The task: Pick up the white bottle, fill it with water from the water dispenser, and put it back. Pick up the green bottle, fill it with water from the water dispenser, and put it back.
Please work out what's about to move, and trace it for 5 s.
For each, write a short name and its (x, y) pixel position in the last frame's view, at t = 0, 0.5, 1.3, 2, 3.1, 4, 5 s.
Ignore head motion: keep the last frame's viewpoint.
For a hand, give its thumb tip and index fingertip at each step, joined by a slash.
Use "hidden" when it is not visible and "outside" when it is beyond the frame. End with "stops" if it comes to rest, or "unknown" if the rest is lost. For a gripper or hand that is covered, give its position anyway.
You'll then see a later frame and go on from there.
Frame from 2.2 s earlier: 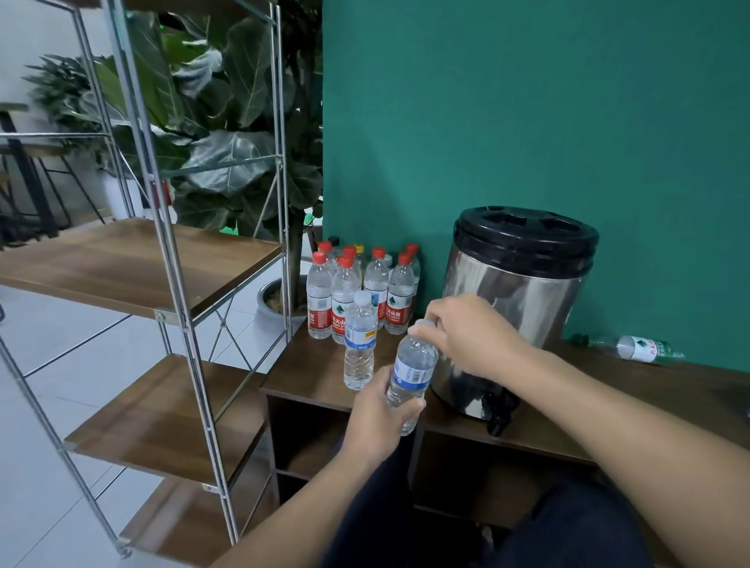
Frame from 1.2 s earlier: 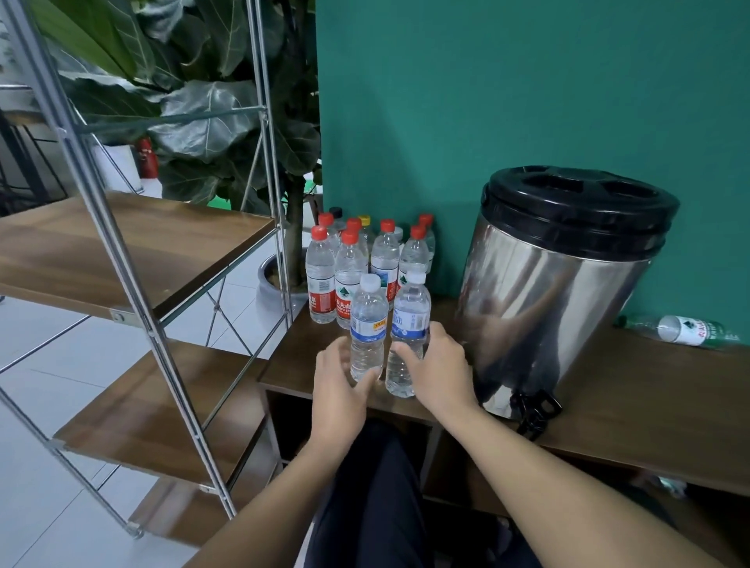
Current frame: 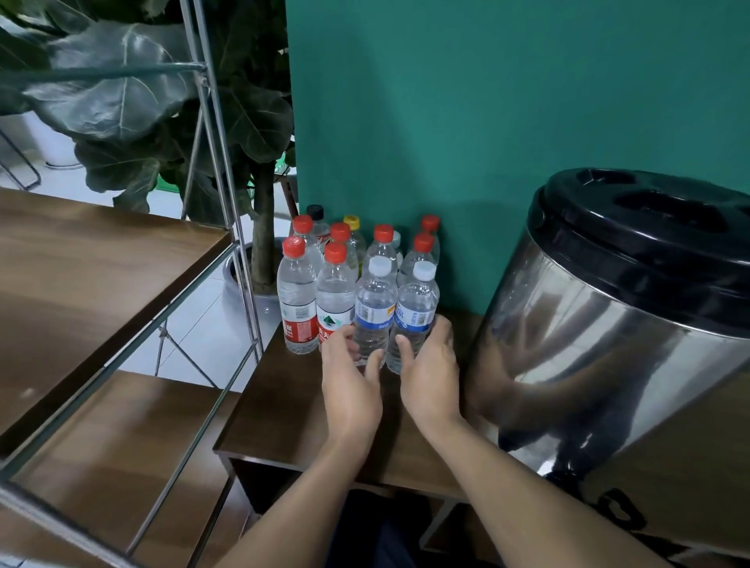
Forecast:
clear bottle with green and white label: (719, 353) (719, 353) (719, 353) (719, 348) outside outside outside
green bottle cap: (647, 343) (647, 343) (647, 343) (654, 339) outside hidden (647, 505)
left hand: (375, 352)/(358, 331) (381, 364)/(371, 339) outside (663, 353)/(641, 330) outside outside outside
right hand: (402, 335)/(426, 325) (399, 359)/(433, 335) outside (742, 373)/outside outside outside (640, 516)/(646, 510)

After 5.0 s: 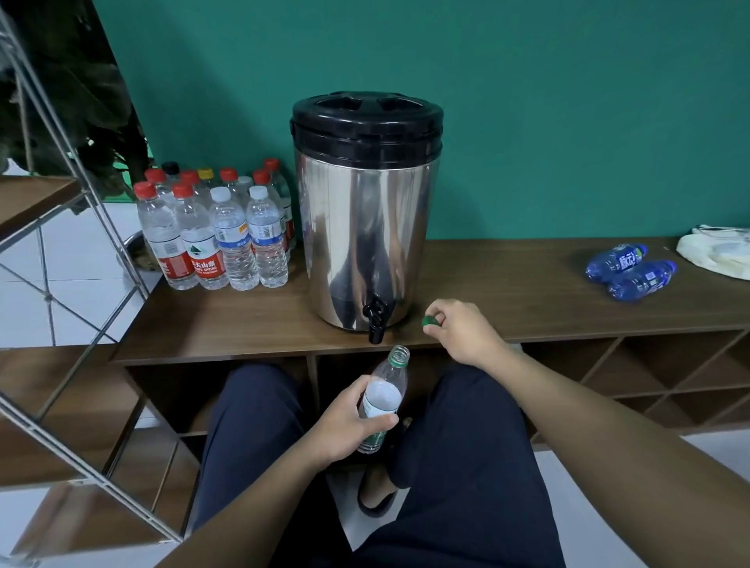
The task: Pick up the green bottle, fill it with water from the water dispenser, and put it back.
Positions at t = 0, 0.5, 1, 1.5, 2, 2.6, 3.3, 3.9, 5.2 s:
clear bottle with green and white label: (382, 398) (369, 402) (366, 391) stops
black dispenser tap lever: (376, 310) (376, 310) (376, 309) (393, 317) stops
left hand: (396, 418)/(389, 393) (386, 419)/(378, 394) (382, 407)/(373, 378) (384, 405)/(373, 377) (385, 400)/(374, 374) (380, 407)/(369, 379) (380, 404)/(374, 377) stops
right hand: (426, 329)/(429, 324) (416, 310)/(415, 309) (379, 289)/(384, 318) (405, 313)/(387, 320) (369, 376)/(374, 366) (362, 399)/(367, 374) (369, 403)/(372, 373) stops

